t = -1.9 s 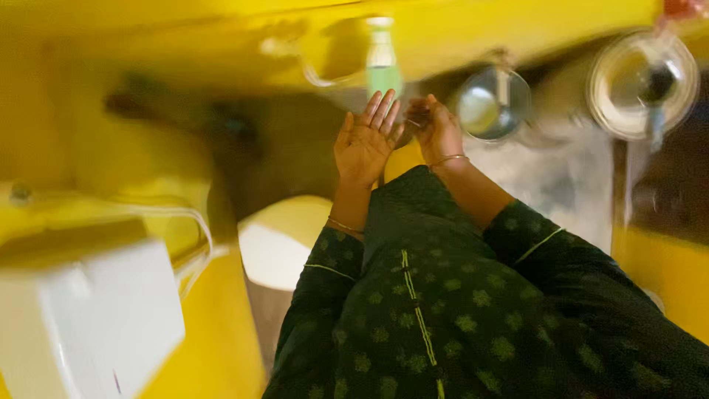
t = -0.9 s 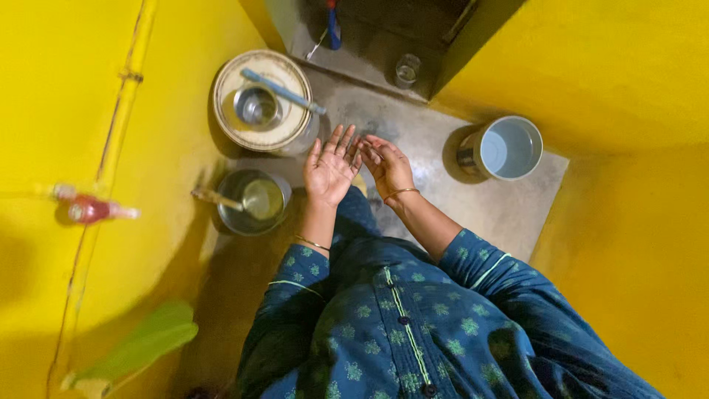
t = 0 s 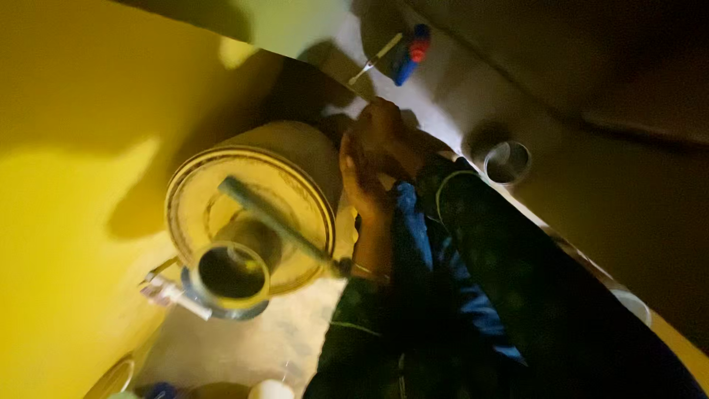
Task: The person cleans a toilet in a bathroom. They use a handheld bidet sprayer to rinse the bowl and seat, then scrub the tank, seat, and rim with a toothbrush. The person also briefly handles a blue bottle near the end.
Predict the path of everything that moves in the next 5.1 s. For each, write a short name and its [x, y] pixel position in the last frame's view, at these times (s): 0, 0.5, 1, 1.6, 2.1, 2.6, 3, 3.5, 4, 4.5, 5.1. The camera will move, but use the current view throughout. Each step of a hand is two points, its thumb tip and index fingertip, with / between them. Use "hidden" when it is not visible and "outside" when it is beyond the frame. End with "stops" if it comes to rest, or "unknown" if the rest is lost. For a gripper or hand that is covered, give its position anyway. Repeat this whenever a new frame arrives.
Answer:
white and red toothbrush: [376, 59] [376, 59] [382, 163] outside outside outside outside outside outside outside outside
left hand: [348, 162]/[348, 136] [353, 155]/[340, 131] [400, 198]/[369, 162] outside outside outside outside outside outside outside outside
right hand: [373, 128]/[374, 121] [359, 113]/[359, 104] [390, 151]/[408, 130] outside outside outside outside outside outside outside outside

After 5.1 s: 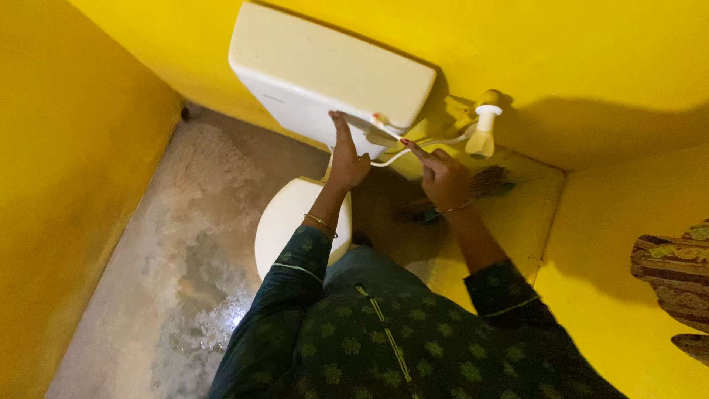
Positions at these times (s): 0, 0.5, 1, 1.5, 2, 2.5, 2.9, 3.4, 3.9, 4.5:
white and red toothbrush: [404, 140] [383, 136] [387, 121] [441, 141] [445, 145] [391, 107] [399, 109] [397, 121] [389, 155] [393, 149]
left hand: [366, 156]/[333, 114] [368, 153]/[332, 115] [361, 157]/[335, 118] [363, 158]/[338, 120] [370, 151]/[351, 105] [369, 145]/[378, 101] [358, 149]/[382, 104] [360, 155]/[383, 110] [382, 172]/[392, 134] [399, 172]/[397, 139]
right hand: [426, 165]/[405, 145] [407, 156]/[394, 136] [403, 144]/[391, 119] [462, 169]/[452, 146] [458, 166]/[459, 150] [391, 133]/[388, 119] [396, 129]/[393, 117] [390, 136]/[393, 124] [390, 157]/[386, 150] [386, 173]/[384, 158]

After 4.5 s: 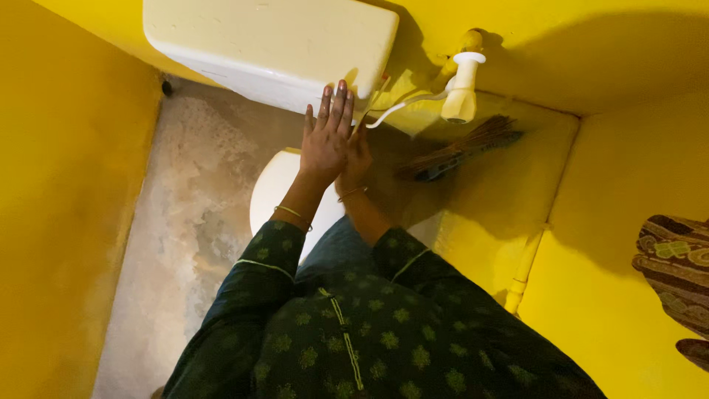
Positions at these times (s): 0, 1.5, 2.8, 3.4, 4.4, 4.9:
white and red toothbrush: [367, 111] [394, 114] [342, 84] [327, 101] [354, 93] [329, 72]
left hand: [358, 129]/[350, 90] [330, 167]/[297, 141] [314, 149]/[271, 127] [308, 147]/[263, 127] [303, 143]/[259, 126] [309, 145]/[262, 124]
right hand: [360, 137]/[359, 121] [413, 121]/[421, 119] [350, 100]/[360, 106] [329, 106]/[346, 115] [359, 105]/[368, 110] [332, 87]/[349, 94]

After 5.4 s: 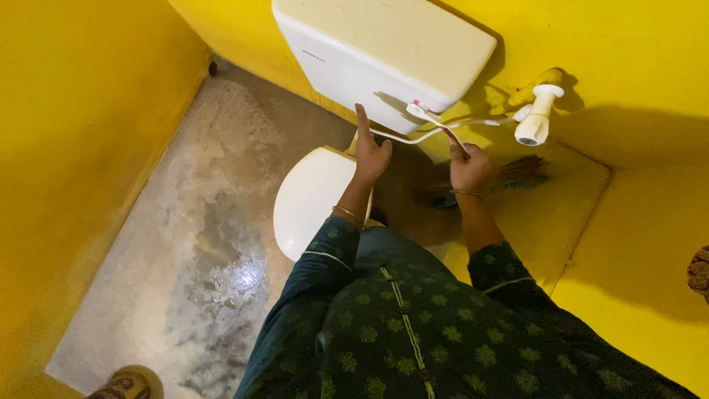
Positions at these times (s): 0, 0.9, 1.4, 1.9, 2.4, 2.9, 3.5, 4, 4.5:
white and red toothbrush: [443, 127] [443, 126] [411, 70] outside outside outside outside outside outside
left hand: [387, 144]/[358, 104] [381, 151]/[354, 111] [374, 159]/[347, 122] [296, 152]/[276, 122] [285, 139]/[272, 111] [305, 109]/[290, 77] [348, 71]/[346, 42] [426, 2]/outside outside
right hand: [451, 145]/[457, 151] [450, 136]/[469, 151] [417, 87]/[426, 94] outside outside outside outside [408, 15]/[419, 23] [389, 24]/[387, 24]

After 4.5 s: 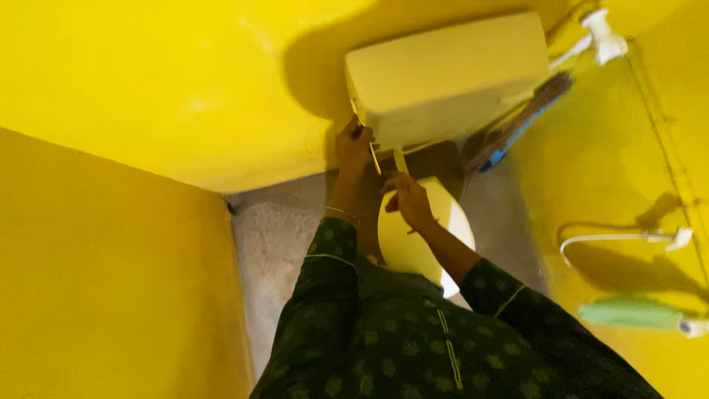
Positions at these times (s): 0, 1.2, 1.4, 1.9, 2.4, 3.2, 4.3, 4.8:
white and red toothbrush: [364, 135] [381, 105] [380, 117] [385, 108] [390, 122] [403, 151] [361, 160] [369, 213]
left hand: [367, 123]/[364, 113] [385, 111]/[387, 94] [382, 122]/[384, 101] [352, 109]/[353, 102] [336, 92]/[350, 94] [348, 100]/[367, 107] [338, 146]/[352, 154] [338, 203]/[345, 203]
right hand: [393, 175]/[383, 172] [374, 137]/[376, 153] [376, 144]/[380, 153] [385, 126]/[388, 138] [387, 136]/[389, 142] [405, 160]/[408, 170] [362, 168]/[349, 169] [365, 229]/[361, 234]

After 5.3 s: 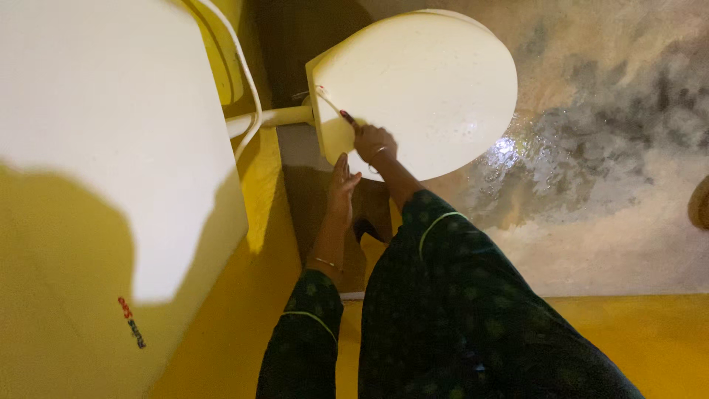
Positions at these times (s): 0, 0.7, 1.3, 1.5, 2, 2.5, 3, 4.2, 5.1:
white and red toothbrush: [342, 112] [337, 134] [326, 113] [431, 101] [405, 151] [407, 181] [443, 186] [504, 161] [377, 170]
white toilet lid: [412, 96] [412, 96] [412, 96] [412, 96] [412, 96] [412, 96] [412, 96] [483, 126] [356, 221]
left hand: [357, 172]/[343, 150] [342, 189]/[326, 162] [336, 201]/[320, 171] [336, 200]/[319, 169] [340, 199]/[311, 172] [355, 197]/[348, 188] [376, 194]/[381, 192] [408, 201]/[399, 202] [349, 220]/[327, 188]
right hand: [401, 128]/[402, 134] [392, 111]/[392, 117] [385, 123]/[385, 128] [429, 133]/[427, 137] [404, 182]/[403, 183] [412, 202]/[412, 207] [447, 200]/[445, 206] [490, 176]/[481, 178] [356, 199]/[357, 204]

